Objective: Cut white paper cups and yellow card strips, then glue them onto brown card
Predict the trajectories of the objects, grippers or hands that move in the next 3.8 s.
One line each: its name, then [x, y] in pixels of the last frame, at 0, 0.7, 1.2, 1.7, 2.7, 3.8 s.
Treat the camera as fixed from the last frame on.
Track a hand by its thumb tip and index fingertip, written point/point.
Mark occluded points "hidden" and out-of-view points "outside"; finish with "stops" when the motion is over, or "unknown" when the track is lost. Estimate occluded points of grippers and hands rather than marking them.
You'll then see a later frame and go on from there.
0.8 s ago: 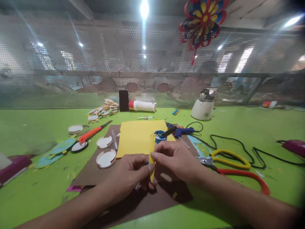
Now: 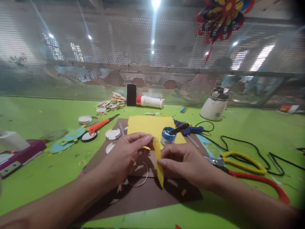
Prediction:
yellow card strip: [159, 162] [162, 155] [162, 155] [162, 164] [162, 167] [166, 159]
left hand: [152, 135]/[156, 141] [136, 122]/[134, 130] [127, 115]/[118, 87] [110, 158]/[114, 138] unknown
right hand: [159, 163]/[162, 167] [160, 153]/[165, 158] [163, 154]/[164, 159] [159, 157]/[164, 162] [159, 160]/[164, 164] [165, 150]/[169, 155]

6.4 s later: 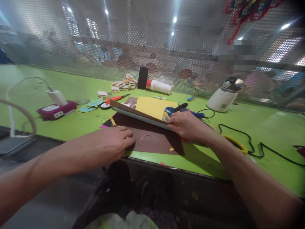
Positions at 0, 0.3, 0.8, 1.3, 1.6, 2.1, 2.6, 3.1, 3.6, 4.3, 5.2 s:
yellow card strip: [167, 117] [168, 116] [169, 116] [167, 118] [168, 119] [162, 123] [169, 122] [169, 120] [169, 120] [170, 121] hidden
brown card sheet: [143, 114] [143, 113] [145, 114] [149, 117] [150, 120] [149, 126] [151, 124] [150, 124] [150, 124] [149, 124] [142, 126]
stack of coloured card sheets: [145, 135] [146, 133] [147, 131] [144, 129] [146, 132] [150, 136] [151, 128] [149, 133] [148, 133] [148, 133] [142, 138]
right hand: [168, 124]/[170, 130] [169, 124]/[172, 131] [169, 124]/[170, 129] [168, 125]/[171, 131] [167, 127]/[170, 131] [169, 149]/[168, 139] [173, 132]/[176, 138] [173, 128]/[181, 135] [171, 127]/[183, 134] [172, 128]/[183, 135] [168, 138]/[167, 137]

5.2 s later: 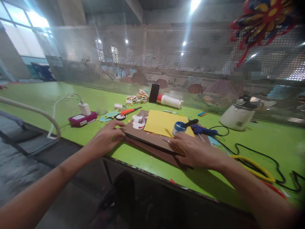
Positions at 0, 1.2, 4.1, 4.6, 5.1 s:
brown card sheet: [153, 139] [154, 135] [165, 138] stops
stack of coloured card sheets: [152, 151] [155, 148] hidden [164, 149] [162, 148]
right hand: [178, 154]/[177, 152] [185, 145]/[182, 152] [188, 149]/[182, 151] [189, 147]/[185, 152] [179, 154]/[182, 147]

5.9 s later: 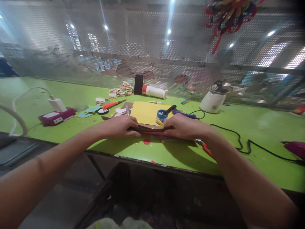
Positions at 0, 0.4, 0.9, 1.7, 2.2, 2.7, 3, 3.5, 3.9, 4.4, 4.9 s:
yellow card strip: [161, 123] [164, 119] [164, 118] [166, 116] [167, 114] [170, 116] [170, 118] [170, 121] [169, 121] [170, 123] [165, 125]
brown card sheet: [148, 127] [149, 124] [150, 123] [145, 116] [142, 112] [144, 115] [143, 118] [142, 119] [143, 120] [149, 130] [142, 129]
stack of coloured card sheets: [148, 132] [150, 128] [151, 128] [146, 123] [142, 120] [140, 133] [139, 134] [140, 133] [139, 132] [139, 140] [139, 140]
left hand: [140, 133]/[138, 133] [138, 123]/[139, 127] unknown
right hand: [166, 132]/[167, 136] [167, 128]/[166, 132] [169, 127]/[166, 130] [168, 123]/[173, 129] [168, 121]/[174, 128] [168, 121]/[178, 127] [168, 121]/[177, 127] [168, 124]/[179, 128] [168, 124]/[175, 129] [162, 124]/[171, 131] [160, 125]/[163, 132]

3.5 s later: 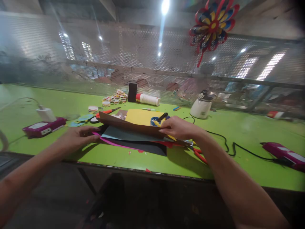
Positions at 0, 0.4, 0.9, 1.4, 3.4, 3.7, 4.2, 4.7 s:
yellow card strip: [162, 128] [162, 128] [162, 130] [158, 132] [142, 137] stops
brown card sheet: [136, 127] [137, 128] [142, 137] [136, 137] [130, 139] stops
stack of coloured card sheets: [133, 141] [132, 140] [130, 149] stops
left hand: [100, 137]/[100, 132] [99, 134]/[98, 134] [133, 135]/[129, 135] [116, 125]/[114, 130] unknown
right hand: [161, 132]/[171, 135] [160, 132]/[168, 136] [155, 132]/[164, 138] [153, 133]/[157, 139] [151, 144]/[146, 148] [151, 145]/[146, 149] [153, 148]/[152, 150] [153, 148]/[152, 151]

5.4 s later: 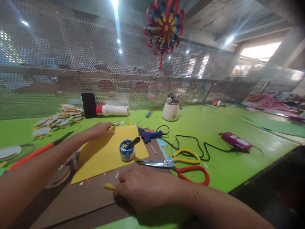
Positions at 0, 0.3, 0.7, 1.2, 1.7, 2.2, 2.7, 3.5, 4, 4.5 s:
yellow card strip: [110, 187] [108, 186] [113, 181] outside hidden [18, 225] [60, 225] [76, 201] [58, 206] hidden
brown card sheet: [93, 194] [93, 194] [93, 194] [93, 194] [86, 189] [86, 161] [87, 150] [89, 146] [90, 144] [90, 142]
left hand: [114, 131]/[114, 127] [109, 127]/[109, 122] [82, 158]/[87, 160] outside outside outside/[42, 224] [48, 225]/[55, 223] [76, 203]/[70, 201] [59, 205]/[54, 209] [96, 186]/[105, 180]
right hand: [129, 206]/[127, 207] [125, 197]/[122, 204] [112, 184]/[103, 174] outside/[52, 198] [105, 207]/[108, 204] [116, 174]/[121, 173] [117, 163]/[124, 165] [118, 161]/[124, 160] [119, 160]/[124, 159] [120, 159]/[125, 159]

